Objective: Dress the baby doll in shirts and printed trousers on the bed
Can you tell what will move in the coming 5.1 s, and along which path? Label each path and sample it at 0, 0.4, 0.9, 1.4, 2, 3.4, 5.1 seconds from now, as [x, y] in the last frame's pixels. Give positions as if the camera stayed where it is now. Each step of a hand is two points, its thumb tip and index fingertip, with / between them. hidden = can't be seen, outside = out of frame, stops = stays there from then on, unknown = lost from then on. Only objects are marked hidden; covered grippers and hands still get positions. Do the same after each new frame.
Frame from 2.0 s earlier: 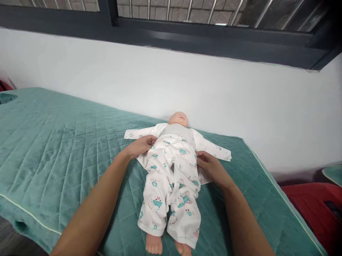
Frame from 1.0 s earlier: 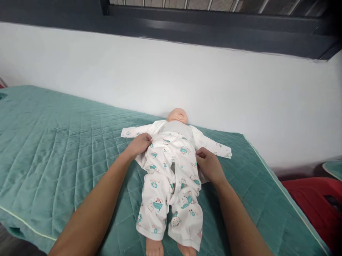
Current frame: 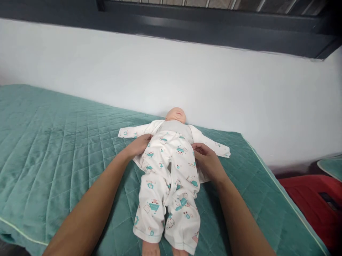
white printed baby trousers: [168, 182] [169, 181] [173, 182] [171, 183] [173, 183] [172, 189] [171, 189]
left hand: [155, 142]/[158, 142] [156, 147]/[158, 140] [156, 149]/[156, 148] [152, 146]/[152, 147] [164, 146]/[166, 142] [163, 143]/[166, 141] unknown
right hand: [191, 150]/[190, 147] [190, 152]/[193, 150] [194, 147]/[196, 150] [192, 153]/[189, 150] [191, 150]/[187, 141] [189, 154]/[182, 150] [193, 151]/[185, 147]

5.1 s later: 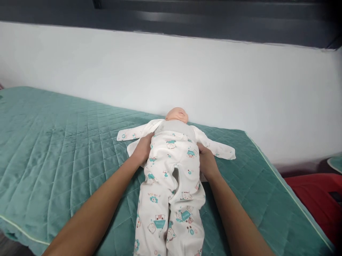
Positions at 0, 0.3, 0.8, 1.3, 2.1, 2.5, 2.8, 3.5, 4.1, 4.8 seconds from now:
white printed baby trousers: [172, 188] [171, 188] [171, 188] [171, 187] [171, 176] [171, 176] [170, 176] [170, 174] [167, 179] [166, 183]
right hand: [193, 150]/[185, 146] [193, 150]/[187, 146] [193, 148]/[195, 143] [189, 140]/[190, 139] [182, 126]/[186, 131] [187, 132]/[189, 137] [187, 132]/[188, 138] [187, 129]/[179, 126] [181, 151]/[172, 142] [183, 151]/[175, 149]

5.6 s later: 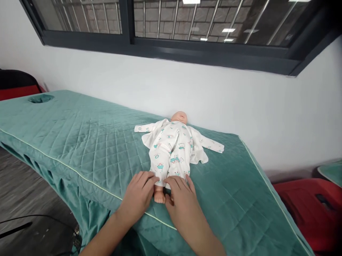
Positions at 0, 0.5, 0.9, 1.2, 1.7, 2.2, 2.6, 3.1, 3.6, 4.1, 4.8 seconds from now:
white printed baby trousers: [171, 154] [171, 152] [171, 156] [173, 155] [175, 155] [173, 161] [172, 162] [176, 158] stops
left hand: [153, 185]/[159, 180] [149, 187]/[153, 185] [144, 195]/[151, 185] [167, 192]/[176, 184] [171, 189]/[176, 192] [158, 198]/[165, 193] [156, 154]/[161, 152] [166, 152]/[170, 149] [160, 155]/[166, 155] [153, 154]/[161, 155] [149, 140]/[144, 137]
right hand: [170, 193]/[162, 185] [167, 185]/[161, 185] [181, 196]/[173, 186] [183, 195]/[181, 187] [187, 199]/[181, 197] [189, 209]/[186, 209] [190, 164]/[184, 157] [190, 160]/[185, 161] [193, 166]/[190, 169] [194, 170]/[189, 171] [201, 154]/[203, 154]

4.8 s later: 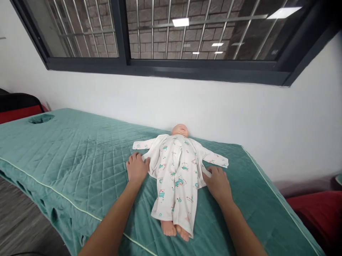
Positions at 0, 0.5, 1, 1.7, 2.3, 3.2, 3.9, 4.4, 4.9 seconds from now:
left hand: [147, 158]/[142, 154] [146, 161]/[142, 157] [145, 154]/[144, 157] [170, 154]/[175, 152] [176, 132]/[181, 131] [176, 135]/[178, 133] [181, 132]/[181, 134] [180, 135]/[181, 134] [180, 138]/[182, 132]
right hand: [204, 170]/[206, 170] [212, 168]/[213, 170] [212, 156]/[208, 150] [189, 174]/[187, 171] [189, 140]/[189, 142] [184, 136]/[184, 138] [185, 134]/[183, 134] [181, 136]/[181, 134] [179, 140]/[181, 136]

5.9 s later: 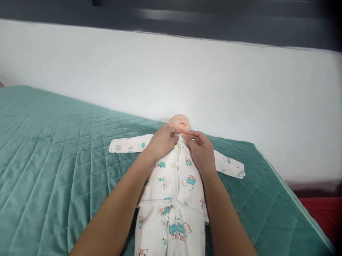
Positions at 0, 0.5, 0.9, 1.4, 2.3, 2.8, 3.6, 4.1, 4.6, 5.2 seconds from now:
left hand: [177, 137]/[184, 134] [178, 134]/[184, 133] [178, 136]/[182, 136] [176, 152]/[177, 152] [180, 153]/[180, 146] [183, 155]/[184, 144] [175, 159]/[178, 152] [172, 163]/[173, 162] [180, 176]/[176, 177] [180, 175]/[178, 171]
right hand: [187, 137]/[187, 134] [186, 137]/[186, 135] [181, 147]/[185, 150] [186, 160]/[184, 157] [177, 161]/[180, 152] [172, 166]/[180, 153] [174, 168]/[178, 146] [183, 176]/[190, 183] [182, 170]/[188, 185] [181, 166]/[182, 185]

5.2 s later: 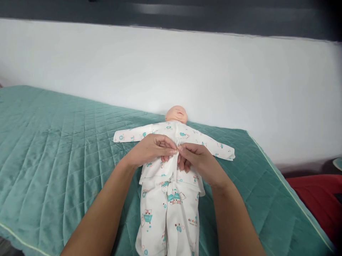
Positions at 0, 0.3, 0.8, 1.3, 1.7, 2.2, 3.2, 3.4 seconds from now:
left hand: [177, 152]/[176, 150] [178, 151]/[176, 150] [170, 155]/[176, 153] [168, 155]/[174, 152] [168, 157]/[173, 148] [169, 156]/[173, 149] [173, 146]/[177, 143] [172, 144]/[177, 140]
right hand: [178, 145]/[180, 161] [180, 143]/[179, 151] [181, 141]/[180, 149] [181, 142]/[179, 150] [180, 142]/[179, 149] [189, 137]/[186, 144] [180, 141]/[183, 137] [177, 143]/[181, 137]

